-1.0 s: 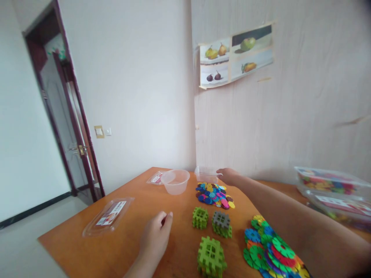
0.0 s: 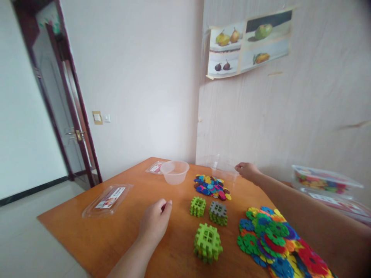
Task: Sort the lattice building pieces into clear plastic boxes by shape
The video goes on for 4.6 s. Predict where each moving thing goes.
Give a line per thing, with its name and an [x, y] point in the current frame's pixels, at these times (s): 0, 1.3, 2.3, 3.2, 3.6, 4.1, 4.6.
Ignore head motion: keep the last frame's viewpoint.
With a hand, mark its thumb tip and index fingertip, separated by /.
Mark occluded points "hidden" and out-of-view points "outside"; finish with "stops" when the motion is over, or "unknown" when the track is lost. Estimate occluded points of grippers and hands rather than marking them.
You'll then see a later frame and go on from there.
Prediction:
clear rectangular plastic box: [225, 168] [152, 236] [160, 241] [160, 243] [152, 251] [144, 267] outside
left hand: [172, 202]/[164, 215] [112, 213]/[121, 213] [115, 223]/[129, 224] [120, 229]/[135, 235] [125, 240]/[129, 238] [108, 247]/[115, 235] [99, 254]/[104, 240]
right hand: [236, 169]/[236, 171] outside outside outside outside outside outside

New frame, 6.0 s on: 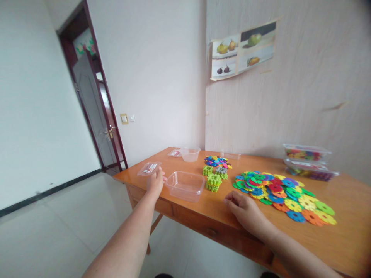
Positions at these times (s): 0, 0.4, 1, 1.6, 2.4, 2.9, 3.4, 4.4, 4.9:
green square lattice piece: [214, 178] [214, 178] [213, 177] [179, 184] [181, 191] [181, 191] hidden hidden hidden
green square lattice piece: hidden hidden hidden hidden [214, 180] [186, 177] [182, 191] [179, 188] [179, 188]
left hand: [160, 167]/[165, 175] [164, 170]/[167, 178] [165, 171]/[167, 178] [166, 172]/[167, 181] stops
right hand: [226, 201]/[227, 206] [219, 182]/[216, 172] [217, 180]/[212, 172] [181, 189]/[180, 182] [217, 183]/[213, 179] [184, 180]/[186, 174] [186, 187]/[187, 190] [207, 173]/[207, 171] [218, 185]/[215, 180]

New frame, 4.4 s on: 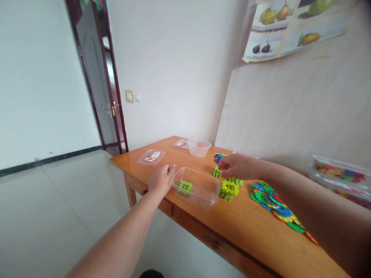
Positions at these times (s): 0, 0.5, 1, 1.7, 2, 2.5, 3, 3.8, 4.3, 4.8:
lime lattice piece with round hole: [230, 186] [229, 184] [198, 180] [203, 200] [203, 200] [203, 200] [203, 200] [203, 200] [203, 200] hidden
yellow square lattice piece: hidden hidden [228, 188] [228, 188] [228, 183] [201, 180] [199, 197] [198, 198] [198, 200] [204, 193]
right hand: [223, 176]/[223, 174] [234, 192]/[230, 185] [199, 190]/[195, 173] [230, 188]/[227, 184] [230, 189]/[228, 185] [200, 189]/[200, 178] [214, 178]/[215, 177] [196, 206]/[203, 195] [197, 197]/[198, 191] [206, 187]/[204, 185]

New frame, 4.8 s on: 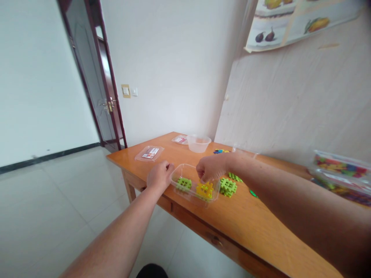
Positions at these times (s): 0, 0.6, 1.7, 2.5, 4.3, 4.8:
green square lattice piece: [228, 185] [228, 185] [228, 176] [187, 183] hidden hidden
green lattice piece with round hole: hidden hidden hidden hidden [226, 184] [196, 170]
right hand: [206, 184]/[204, 182] [205, 184]/[195, 190] [231, 181]/[230, 177] [211, 166]/[211, 164] [230, 191]/[225, 185] [197, 176]/[198, 166]

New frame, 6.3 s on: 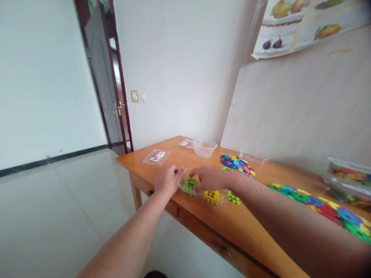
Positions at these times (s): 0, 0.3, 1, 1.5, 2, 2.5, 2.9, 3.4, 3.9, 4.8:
green lattice piece with round hole: [191, 183] [197, 181] [213, 194] stops
green square lattice piece: [234, 197] [234, 197] [234, 194] [228, 172] [190, 185] stops
lime lattice piece with round hole: hidden hidden hidden [234, 196] [234, 196] [233, 193] [223, 168] [191, 184] stops
right hand: [197, 192]/[190, 178] [202, 189]/[198, 176] [238, 193]/[238, 188] [229, 181]/[227, 171] [226, 183]/[225, 178] [234, 198]/[237, 194] [224, 175]/[225, 170] [194, 181]/[195, 174] [209, 202]/[213, 194] [193, 193]/[195, 181]

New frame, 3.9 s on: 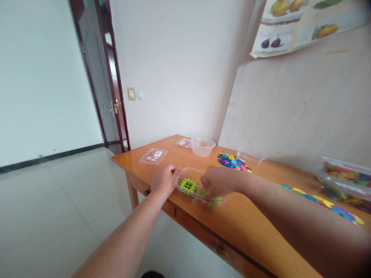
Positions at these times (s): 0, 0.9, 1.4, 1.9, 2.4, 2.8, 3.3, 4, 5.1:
lime lattice piece with round hole: [188, 185] [188, 183] [211, 189] [210, 191] [210, 191] [210, 191] hidden hidden hidden
gray square lattice piece: [242, 175] [242, 175] [242, 175] [242, 175] [241, 172] [215, 177] [210, 189] [210, 189] hidden
green square lattice piece: [225, 170] [225, 170] [225, 170] [225, 170] [225, 170] [225, 170] [225, 170] [223, 170] [209, 188]
right hand: [206, 202]/[210, 193] [190, 193]/[192, 181] [216, 191]/[212, 177] [245, 169]/[243, 166] [244, 177]/[242, 173] [221, 185]/[217, 175] [231, 172]/[227, 167] [227, 172]/[226, 170] [245, 180]/[241, 175]

